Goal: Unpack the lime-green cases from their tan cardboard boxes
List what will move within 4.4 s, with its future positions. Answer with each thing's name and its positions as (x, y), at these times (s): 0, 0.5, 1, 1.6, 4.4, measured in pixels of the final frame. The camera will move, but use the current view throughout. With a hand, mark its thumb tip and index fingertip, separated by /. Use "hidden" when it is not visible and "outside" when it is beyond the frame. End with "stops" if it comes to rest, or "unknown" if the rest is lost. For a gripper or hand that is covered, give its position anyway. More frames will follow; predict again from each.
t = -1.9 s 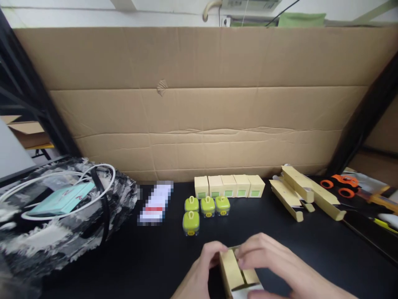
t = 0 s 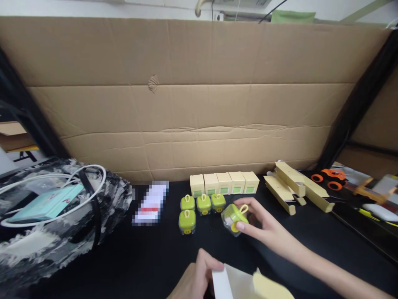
tan cardboard box: (246, 286) (244, 292) (222, 250) (228, 263) (254, 189)
tan cardboard box: (251, 183) (251, 183) (251, 183) (251, 183) (236, 269)
lime-green case: (234, 219) (205, 221) stops
left hand: outside/(216, 274) outside/(220, 286) (222, 256)/(226, 245) (230, 263)/(226, 243) (221, 269)/(219, 237)
right hand: (235, 223)/(233, 208) (204, 234)/(199, 216) (259, 290)/(243, 274) unknown

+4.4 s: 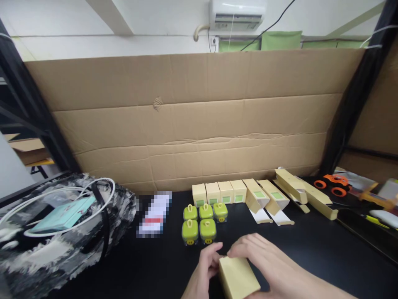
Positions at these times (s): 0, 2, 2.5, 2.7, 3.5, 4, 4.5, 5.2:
tan cardboard box: (239, 278) (248, 287) hidden hidden outside (233, 266) (220, 257) (263, 214)
left hand: (225, 280)/(222, 248) outside/(226, 273) unknown
right hand: outside/(230, 266) (239, 229)/(233, 227) unknown

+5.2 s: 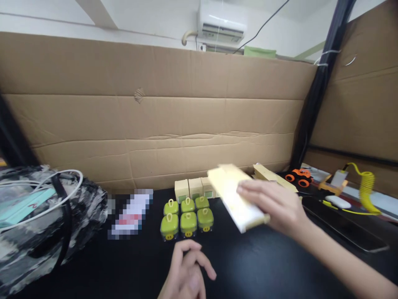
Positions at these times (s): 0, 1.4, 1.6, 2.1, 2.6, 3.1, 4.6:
tan cardboard box: (238, 198) (251, 178) stops
tan cardboard box: hidden (218, 263) (221, 268) (219, 272) (214, 270) (216, 268) hidden
lime-green case: hidden hidden hidden hidden hidden (216, 258) (216, 201)
left hand: (200, 273)/(198, 252) (198, 256)/(201, 234) (215, 289)/(204, 235) (211, 289)/(208, 237) (215, 292)/(210, 239) (216, 298)/(197, 250) unknown
right hand: (250, 197)/(236, 193) (234, 286)/(218, 242) (230, 297)/(216, 254) (224, 288)/(211, 250) outside (225, 278)/(232, 270) (214, 209)/(214, 195)

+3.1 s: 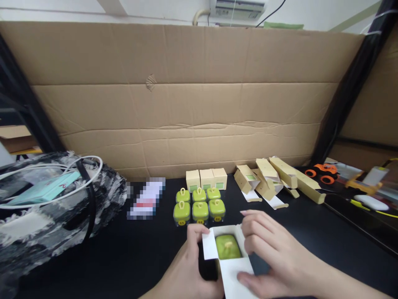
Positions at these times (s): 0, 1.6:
lime-green case: (228, 247) (228, 193)
right hand: (238, 267)/(245, 260) (226, 200)/(225, 186)

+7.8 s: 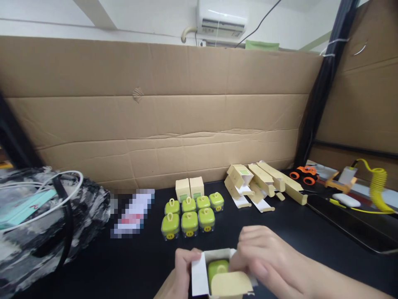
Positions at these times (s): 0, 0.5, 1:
tan cardboard box: (219, 278) (217, 263) (206, 269)
right hand: (247, 265)/(228, 279) (215, 260)/(201, 263) (216, 257)/(208, 275)

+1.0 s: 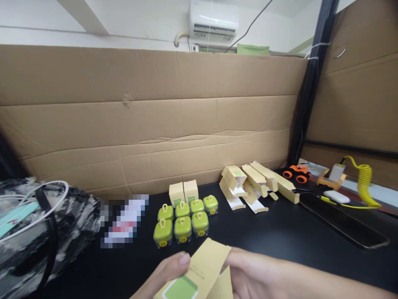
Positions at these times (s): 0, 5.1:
tan cardboard box: (199, 277) (213, 192)
tan cardboard box: (190, 191) (203, 278)
left hand: (190, 254)/(192, 271) (197, 281)/(185, 263)
right hand: (208, 264)/(200, 283) outside/(205, 287)

